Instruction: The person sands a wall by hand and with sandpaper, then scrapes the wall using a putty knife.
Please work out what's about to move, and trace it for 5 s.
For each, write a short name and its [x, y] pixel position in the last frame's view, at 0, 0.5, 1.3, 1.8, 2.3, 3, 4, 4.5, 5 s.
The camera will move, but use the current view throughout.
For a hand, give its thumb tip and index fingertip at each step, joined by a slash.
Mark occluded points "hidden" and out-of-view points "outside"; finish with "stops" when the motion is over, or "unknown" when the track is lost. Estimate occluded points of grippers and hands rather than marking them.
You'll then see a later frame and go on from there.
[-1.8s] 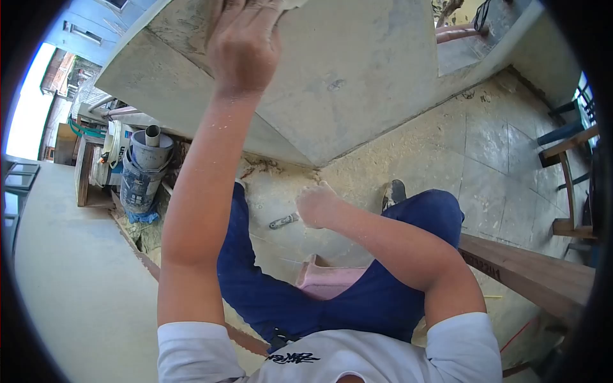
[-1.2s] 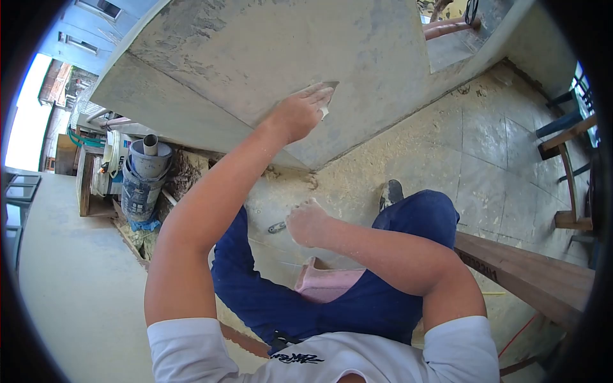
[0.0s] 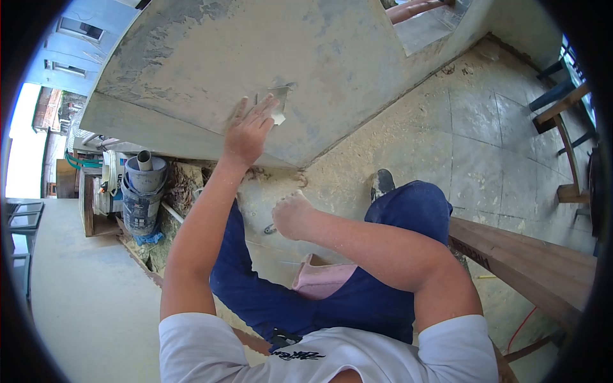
maroon sandpaper sheet with pale backing: [273, 105] [270, 81] [271, 72] [279, 83] [263, 142] [271, 156] [263, 73] [227, 107] [237, 124]
left hand: [264, 123]/[267, 124] [264, 101]/[265, 98] [263, 91]/[267, 93] [268, 100]/[273, 100] [264, 151]/[265, 145] [274, 225]/[274, 221] [315, 259]/[308, 257] stops
right hand: [287, 224]/[286, 220] [287, 226]/[288, 222] [292, 220]/[292, 217] [290, 219]/[291, 214] [287, 194]/[289, 189] [269, 155]/[266, 155] [242, 86]/[285, 58] [211, 139]/[209, 105] [220, 160]/[230, 119]

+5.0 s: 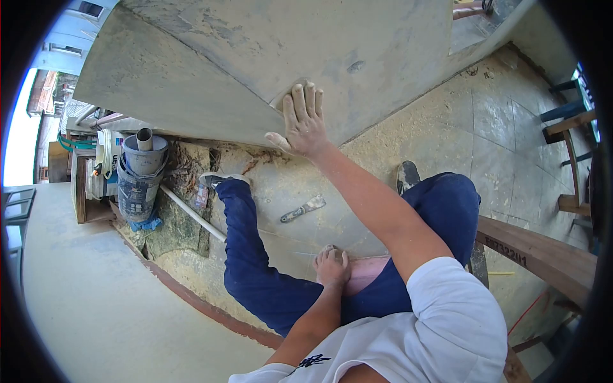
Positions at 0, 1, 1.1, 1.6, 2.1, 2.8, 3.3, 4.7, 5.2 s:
maroon sandpaper sheet with pale backing: [292, 98] [254, 109] [287, 102] [368, 69] [401, 78] [402, 76] [405, 79] [391, 105] [395, 88]
right hand: [263, 140]/[286, 90] [255, 105]/[250, 80] [280, 97]/[285, 72] [353, 70]/[378, 54] [393, 76]/[401, 82] [402, 75]/[413, 70] [398, 79]/[407, 82] [390, 100]/[383, 102] [388, 86]/[404, 88]

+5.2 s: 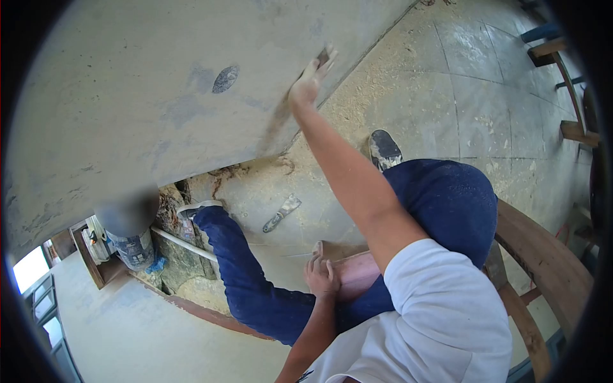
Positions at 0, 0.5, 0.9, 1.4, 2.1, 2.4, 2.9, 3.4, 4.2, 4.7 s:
maroon sandpaper sheet with pale backing: [324, 57] [291, 105] [304, 100] [302, 72] [299, 69] [277, 130] [220, 138] [194, 157] [325, 85] [324, 78]
right hand: [313, 59]/[338, 51] [280, 100]/[299, 81] [280, 95]/[301, 76] [293, 84]/[306, 74] [283, 87]/[304, 71] [268, 132]/[268, 126] [206, 150]/[218, 122] [203, 146]/[193, 130] [321, 87]/[310, 88] [316, 84]/[330, 77]

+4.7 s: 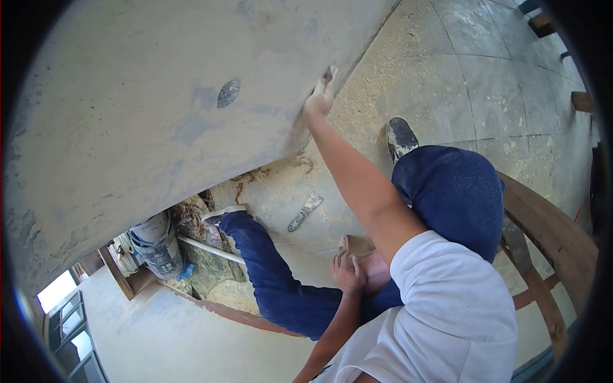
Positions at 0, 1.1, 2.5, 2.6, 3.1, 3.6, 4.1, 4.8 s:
maroon sandpaper sheet with pale backing: [329, 75] [357, 42] [351, 65] [355, 49] [345, 75] [346, 65] [351, 69] [363, 37]
right hand: [322, 82]/[336, 73] [337, 56]/[343, 57] [344, 82]/[341, 86] [347, 68]/[347, 67] [341, 75]/[339, 78] [343, 66]/[347, 64] [346, 71]/[342, 75] [360, 46]/[352, 49]

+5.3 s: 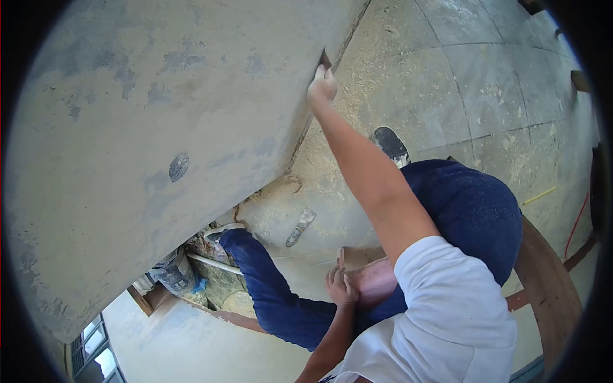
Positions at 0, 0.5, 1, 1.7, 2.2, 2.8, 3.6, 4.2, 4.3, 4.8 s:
maroon sandpaper sheet with pale backing: [324, 61] [313, 92] [295, 60] [306, 83] [323, 84] [324, 70] [326, 74] [295, 260] [299, 266] [276, 293]
left hand: [347, 273]/[344, 267] [347, 275]/[343, 269] [347, 273]/[343, 268] [347, 273]/[342, 268] [348, 274]/[343, 269] [346, 273]/[343, 267] [347, 272]/[342, 266] [288, 265]/[292, 262] [294, 269]/[296, 266] [278, 298]/[278, 295]
right hand: [322, 64]/[321, 65] [319, 72]/[326, 70] [282, 69]/[292, 50] [299, 89]/[303, 82] [320, 82]/[320, 83] [323, 70]/[318, 71] [321, 77]/[319, 83] [289, 253]/[289, 252] [294, 262]/[293, 260] [296, 248]/[286, 242]

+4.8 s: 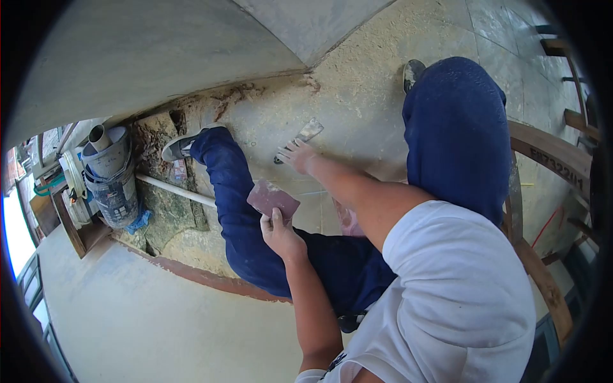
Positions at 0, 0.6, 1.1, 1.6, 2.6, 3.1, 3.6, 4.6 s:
maroon sandpaper sheet with pale backing: [273, 201] [260, 176] [218, 85] outside outside outside outside outside
putty knife with dark handle: [300, 140] [288, 128] [356, 129] [331, 68] [336, 60] [343, 61] [349, 54] [316, 78]
left hand: [274, 209]/[274, 205] [264, 185]/[262, 180] [218, 131]/[206, 113] [199, 1]/outside [211, 16]/outside [221, 6]/outside [231, 11]/[217, 0] outside
right hand: [291, 163]/[278, 155] [292, 129]/[290, 125] [357, 128]/[359, 131] [339, 68]/[337, 58] [339, 50]/[340, 53] [341, 48]/[341, 53] [346, 44]/[348, 47] [322, 54]/[316, 62]

